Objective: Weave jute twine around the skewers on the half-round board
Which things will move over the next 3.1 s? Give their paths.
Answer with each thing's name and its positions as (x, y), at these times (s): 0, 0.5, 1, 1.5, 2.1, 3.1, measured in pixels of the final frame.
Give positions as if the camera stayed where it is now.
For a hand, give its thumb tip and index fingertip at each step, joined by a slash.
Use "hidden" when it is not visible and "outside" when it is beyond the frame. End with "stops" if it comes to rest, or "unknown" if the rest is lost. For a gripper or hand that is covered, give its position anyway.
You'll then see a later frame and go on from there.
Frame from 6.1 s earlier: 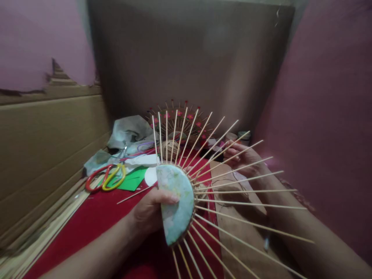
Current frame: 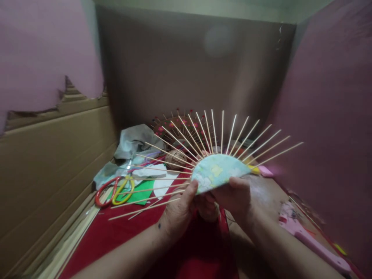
half-round board with skewers: (219, 171) (219, 172) (236, 184) (239, 191) (240, 186) (244, 187)
jute twine strand: hidden hidden (200, 195) (203, 199) (182, 178) (189, 188)
left hand: (197, 181)/(213, 197) (201, 184)/(208, 191) (197, 192)/(198, 195) (204, 200)/(204, 211) (167, 171)/(167, 176) (182, 195)/(179, 197)
right hand: (231, 180)/(211, 165) (212, 175)/(208, 181) (233, 187)/(231, 173) (237, 194)/(236, 183) (236, 189)/(236, 174) (240, 190)/(238, 172)

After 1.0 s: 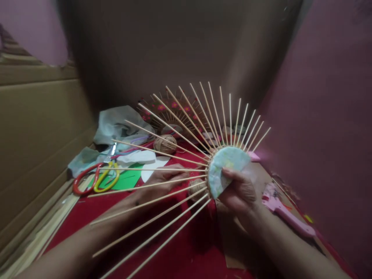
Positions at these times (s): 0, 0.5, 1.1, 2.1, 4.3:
half-round board with skewers: (226, 168) (228, 175) (229, 171) (233, 171) (235, 167)
jute twine strand: (189, 180) (192, 184) (170, 163) (178, 174) hidden
left hand: (186, 178)/(187, 180) (193, 185)/(193, 195) (153, 156)/(153, 162) (171, 181)/(168, 183) unknown
right hand: (222, 171)/(221, 158) (226, 178)/(225, 168) (225, 174)/(226, 159) (230, 174)/(228, 157) (230, 168)/(235, 154)

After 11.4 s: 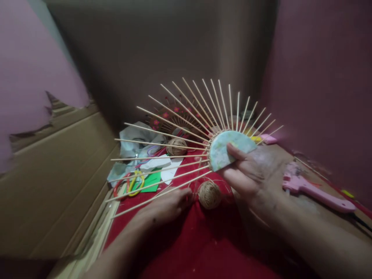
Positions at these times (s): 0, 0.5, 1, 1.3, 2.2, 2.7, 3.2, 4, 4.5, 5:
half-round board with skewers: (234, 149) (223, 149) (216, 155) (214, 158) (216, 153) (222, 150) (224, 150) (234, 142) (237, 142) (228, 139)
jute twine strand: (195, 186) (194, 187) (194, 182) (194, 185) (191, 185) (176, 187) (168, 189) (158, 177) (164, 165) (191, 181)
left hand: (190, 199)/(188, 204) (196, 178)/(201, 171) (193, 183)/(203, 178) (193, 187)/(203, 181) (189, 183)/(199, 173) (176, 178)/(177, 180) (166, 179)/(172, 177) (150, 171)/(148, 174) (158, 168)/(157, 168) (187, 195)/(189, 203)

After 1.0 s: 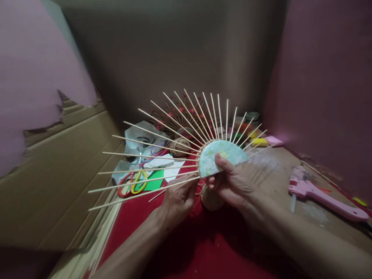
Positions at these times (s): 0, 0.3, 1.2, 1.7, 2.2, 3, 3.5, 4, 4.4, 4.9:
half-round board with skewers: (220, 156) (219, 159) (221, 154) (227, 152) (229, 151) (240, 144) (242, 143) (233, 141) (230, 147) (230, 154)
jute twine strand: (198, 183) (197, 185) (195, 186) (180, 187) (171, 189) (162, 176) (168, 164) (195, 181) (194, 176) (202, 172)
left hand: (196, 184)/(206, 179) (196, 187)/(206, 182) (192, 184)/(202, 174) (180, 178)/(180, 180) (170, 178)/(176, 176) (154, 170)/(152, 173) (162, 167)/(160, 167) (190, 196)/(191, 203) (195, 165)/(198, 163) (201, 176)/(206, 179)
right hand: (216, 155)/(214, 155) (214, 158)/(214, 159) (214, 162)/(214, 160) (219, 160)/(222, 158) (220, 158)/(223, 155) (227, 153)/(228, 151) (227, 148)/(229, 146) (220, 144)/(222, 142) (217, 150)/(216, 149) (218, 157)/(218, 154)

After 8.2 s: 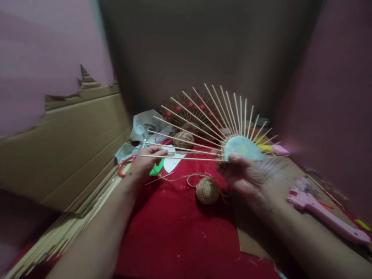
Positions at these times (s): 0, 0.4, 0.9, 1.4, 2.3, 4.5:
half-round board with skewers: (241, 150) (230, 158) (232, 157) (226, 160) (233, 155) (228, 159)
jute twine strand: (177, 155) (189, 168) (196, 173) (192, 175) hidden (182, 163)
left hand: (169, 153)/(168, 156) (183, 167)/(188, 162) (203, 173)/(206, 172) (200, 168)/(199, 170) unknown
right hand: (228, 159)/(235, 153) (219, 171)/(220, 165) (217, 171)/(216, 166) (214, 179)/(213, 177) (219, 170)/(224, 164) (215, 178)/(220, 179)

